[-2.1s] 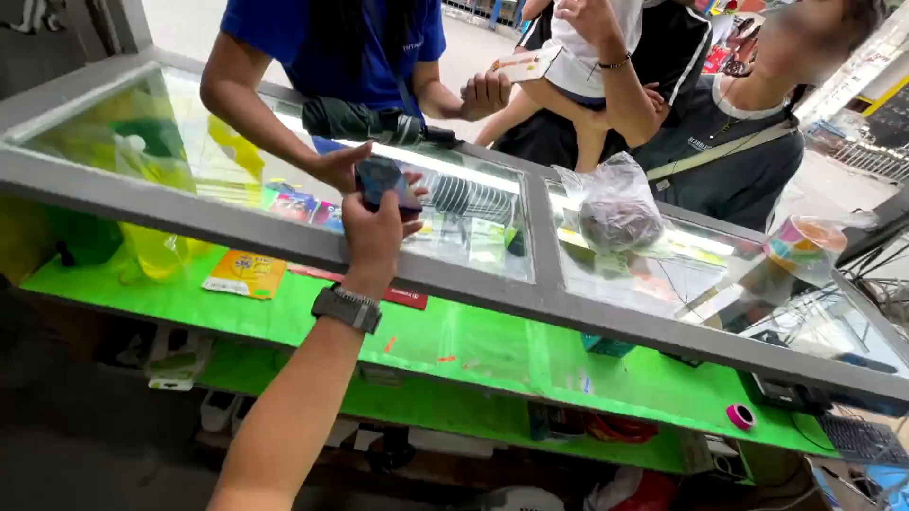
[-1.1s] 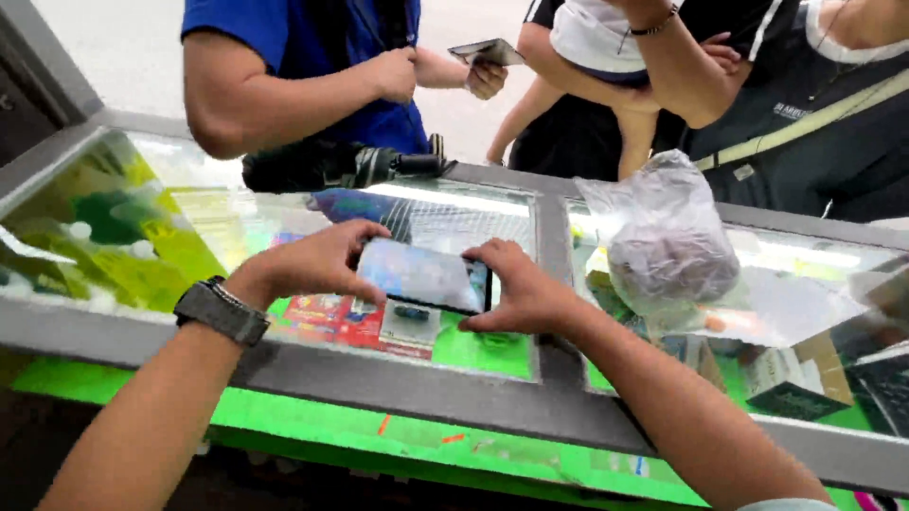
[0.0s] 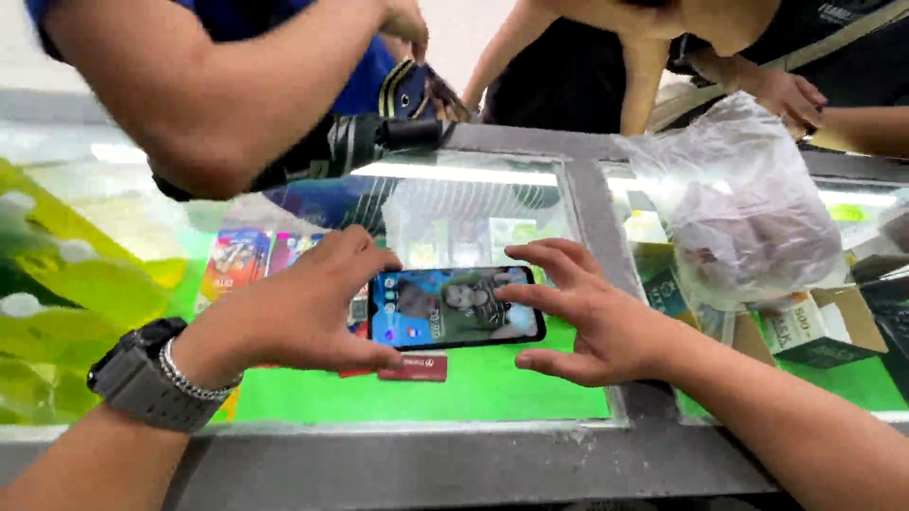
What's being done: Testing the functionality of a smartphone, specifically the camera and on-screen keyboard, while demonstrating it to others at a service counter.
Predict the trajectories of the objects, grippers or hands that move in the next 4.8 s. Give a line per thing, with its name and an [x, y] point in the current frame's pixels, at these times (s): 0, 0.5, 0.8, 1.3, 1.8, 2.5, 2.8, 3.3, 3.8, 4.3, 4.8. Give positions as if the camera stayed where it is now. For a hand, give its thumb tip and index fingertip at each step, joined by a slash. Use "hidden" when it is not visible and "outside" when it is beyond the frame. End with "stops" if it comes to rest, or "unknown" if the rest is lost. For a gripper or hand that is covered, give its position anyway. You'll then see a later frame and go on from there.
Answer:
left hand: [400, 371]/[400, 268] [382, 364]/[397, 250] [371, 372]/[382, 268] [370, 364]/[380, 266] [369, 355]/[379, 260] [339, 321]/[374, 194] [364, 311]/[373, 233] [365, 343]/[377, 248] [357, 328]/[394, 233] [363, 366]/[381, 262] [372, 365]/[382, 271]
right hand: [523, 365]/[498, 300] [537, 375]/[505, 320] [533, 371]/[507, 324] [535, 385]/[501, 340] [534, 381]/[501, 338] [523, 346]/[501, 276] [532, 389]/[497, 341] [528, 370]/[499, 317] [531, 376]/[499, 329] [525, 382]/[491, 329] [523, 373]/[490, 315]

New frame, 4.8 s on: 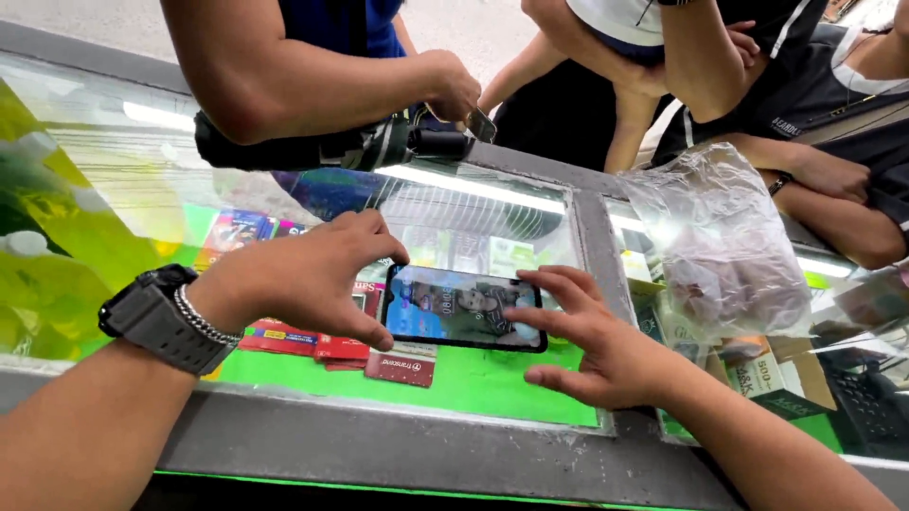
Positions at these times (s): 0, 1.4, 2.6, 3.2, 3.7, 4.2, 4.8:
left hand: [390, 348]/[406, 264] [383, 344]/[410, 244] [382, 344]/[411, 244] [384, 344]/[410, 244] [385, 342]/[410, 246] [384, 344]/[409, 248] [396, 331]/[427, 340]
right hand: [532, 374]/[506, 316] [531, 372]/[513, 305] [533, 383]/[505, 335] [536, 368]/[512, 324] [534, 381]/[508, 333] [537, 388]/[509, 341] [560, 370]/[544, 314]

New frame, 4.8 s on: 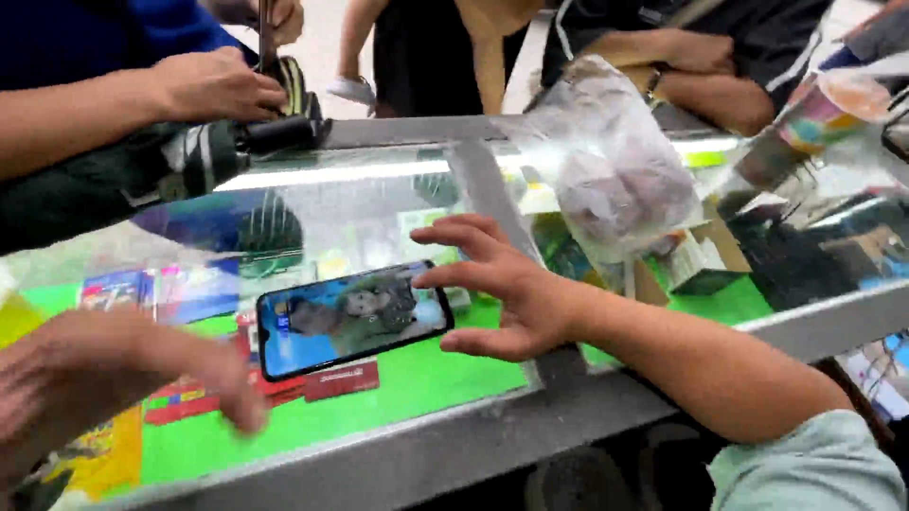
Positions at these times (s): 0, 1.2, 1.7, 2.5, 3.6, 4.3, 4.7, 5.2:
black smartphone: [355, 319] [355, 319] [355, 319] [355, 319] [355, 319] [360, 300] [359, 303] [359, 308]
left hand: [77, 451]/[240, 392] [262, 371]/[261, 292] [258, 333]/[257, 297] [254, 348]/[260, 291] [279, 391]/[271, 279] [285, 387]/[262, 283] [286, 387]/[259, 286] [280, 399]/[272, 265]
right hand: [445, 346]/[415, 293] [436, 362]/[395, 285] [434, 348]/[397, 277] [437, 363]/[396, 313] [432, 338]/[403, 246] [431, 326]/[426, 236] [430, 330]/[424, 242] [431, 330]/[420, 248]

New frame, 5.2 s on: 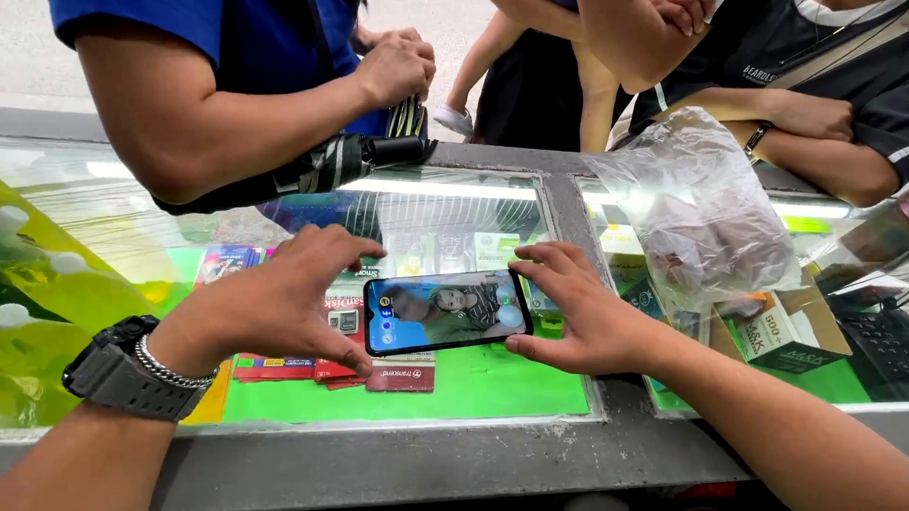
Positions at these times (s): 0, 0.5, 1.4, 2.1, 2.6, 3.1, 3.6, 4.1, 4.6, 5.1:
left hand: [373, 377]/[382, 261] [383, 371]/[404, 263] [365, 344]/[396, 257] [379, 348]/[400, 239] [388, 377]/[406, 229] [374, 359]/[374, 270] [376, 360]/[387, 259] [375, 352]/[399, 225] [359, 380]/[385, 254] [347, 367]/[350, 280]
right hand: [510, 346]/[509, 269] [511, 345]/[508, 267] [509, 347]/[506, 269] [506, 347]/[509, 271] [507, 345]/[511, 270] [506, 348]/[510, 272] [504, 352]/[509, 277] [512, 350]/[508, 271] [514, 350]/[513, 274] [497, 360]/[491, 277]

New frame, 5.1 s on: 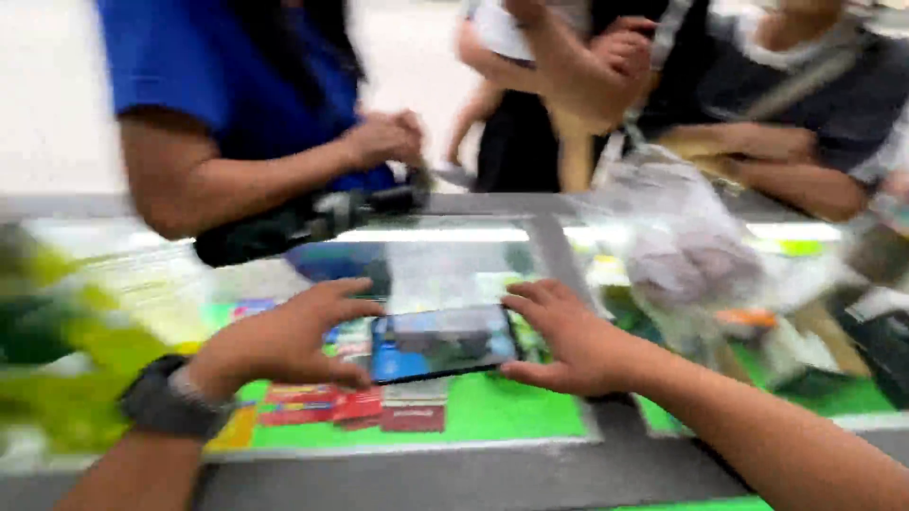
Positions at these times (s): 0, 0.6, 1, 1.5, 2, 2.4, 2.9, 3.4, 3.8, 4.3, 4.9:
black smartphone: [446, 343] [439, 340] [436, 343] [437, 343] [433, 345] [430, 349] [423, 348] [423, 346] [431, 348] [438, 353] [442, 348]
left hand: [351, 398]/[353, 319] [368, 361]/[372, 312] [383, 410]/[382, 313] [378, 398]/[376, 313] [368, 402]/[371, 318] [350, 404]/[365, 311] [345, 397]/[361, 300] [356, 389]/[359, 271] [362, 408]/[374, 300] [374, 415]/[381, 326] [379, 398]/[367, 334]
right hand: [487, 383]/[479, 307] [500, 373]/[491, 296] [499, 378]/[487, 303] [498, 376]/[502, 276] [496, 385]/[500, 282] [494, 391]/[508, 287] [492, 392]/[502, 288] [494, 391]/[499, 288] [502, 387]/[495, 288] [505, 382]/[488, 299] [503, 381]/[488, 300]

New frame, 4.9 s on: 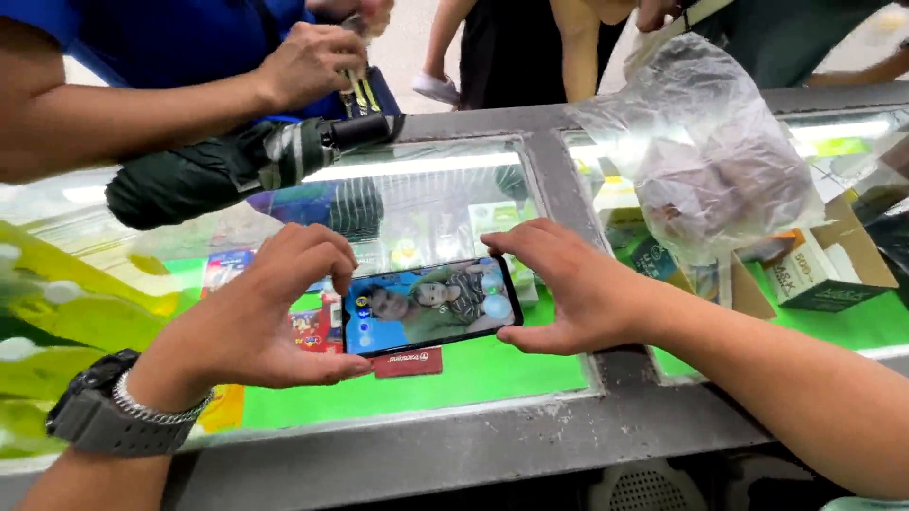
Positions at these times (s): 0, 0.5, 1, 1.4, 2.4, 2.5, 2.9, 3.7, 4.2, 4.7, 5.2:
left hand: [363, 369]/[342, 297] [350, 349]/[356, 253] [351, 364]/[352, 281] [341, 351]/[334, 301] [352, 371]/[344, 288] [352, 372]/[343, 284] [354, 370]/[335, 288] [344, 368]/[333, 280] [356, 368]/[348, 283] [361, 365]/[346, 282] [364, 373]/[350, 274]
right hand: [505, 336]/[485, 244] [505, 337]/[483, 242] [513, 327]/[481, 242] [524, 326]/[483, 242] [513, 333]/[479, 246] [512, 332]/[478, 243] [509, 323]/[482, 245] [509, 323]/[506, 256] [499, 331]/[483, 227] [504, 327]/[480, 227] [503, 324]/[477, 228]

